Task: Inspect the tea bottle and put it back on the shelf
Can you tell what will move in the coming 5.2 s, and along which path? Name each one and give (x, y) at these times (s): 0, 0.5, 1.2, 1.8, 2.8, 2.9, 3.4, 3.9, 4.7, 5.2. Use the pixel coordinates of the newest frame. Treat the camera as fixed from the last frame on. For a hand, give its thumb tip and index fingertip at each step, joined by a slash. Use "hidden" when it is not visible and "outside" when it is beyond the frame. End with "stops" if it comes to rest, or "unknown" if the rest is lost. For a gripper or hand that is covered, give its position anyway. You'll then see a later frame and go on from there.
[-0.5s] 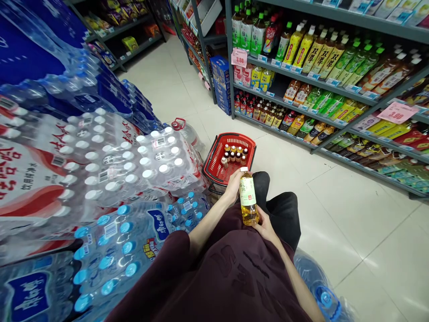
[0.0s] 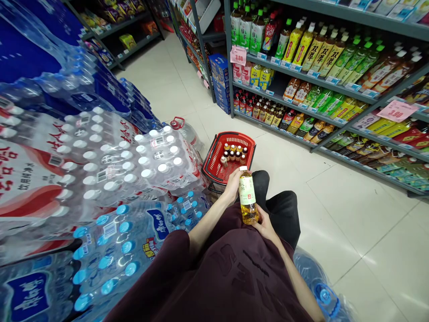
tea bottle with pale green label and white cap: (247, 196) (247, 196) (247, 194) (250, 194) (251, 197) (251, 196) (252, 197) (254, 197) (252, 199) (250, 204)
left hand: (245, 171)/(249, 172) (244, 171)/(249, 172) (244, 171)/(248, 169) (249, 172)/(246, 166) (250, 171)/(246, 166) (250, 171)/(247, 166) (249, 171)/(247, 166) (251, 171)/(249, 166) (249, 173)/(244, 169) (252, 177)/(249, 173)
right hand: (249, 220)/(250, 200) (249, 220)/(250, 200) (247, 224)/(252, 199) (255, 216)/(252, 205) (264, 211)/(252, 210) (264, 210)/(252, 210) (265, 211)/(252, 206) (264, 215)/(257, 202) (267, 208)/(249, 210) (261, 217)/(246, 218)

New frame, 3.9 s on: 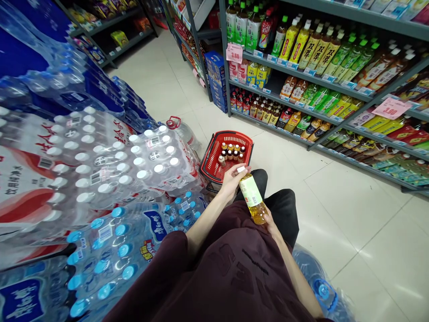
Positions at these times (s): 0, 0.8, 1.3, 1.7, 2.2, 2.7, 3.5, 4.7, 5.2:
tea bottle with pale green label and white cap: (252, 196) (250, 198) (248, 204) (246, 203) (244, 203) stops
left hand: (249, 170)/(247, 165) (247, 172)/(242, 168) (250, 176)/(247, 172) (251, 177)/(249, 173) (251, 177)/(251, 174) (248, 180)/(249, 176) (242, 186)/(250, 177) (247, 179)/(249, 176) (247, 178)/(249, 176)
right hand: (263, 214)/(256, 201) (266, 207)/(248, 209) (260, 216)/(244, 217) (255, 222)/(245, 220) (244, 224)/(243, 214) (242, 223)/(243, 214) (252, 208)/(251, 222) (246, 215)/(249, 215) (246, 214)/(249, 215)

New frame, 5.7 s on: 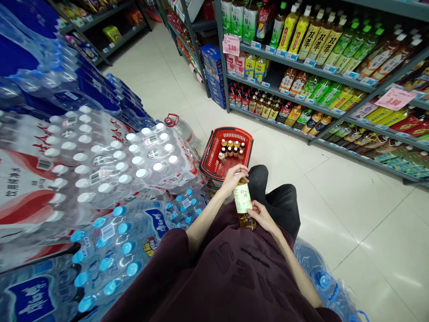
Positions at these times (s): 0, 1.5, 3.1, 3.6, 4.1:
tea bottle with pale green label and white cap: (243, 200) (245, 195) hidden (288, 139) (330, 94)
right hand: (247, 210)/(250, 211) (242, 219)/(246, 203) unknown

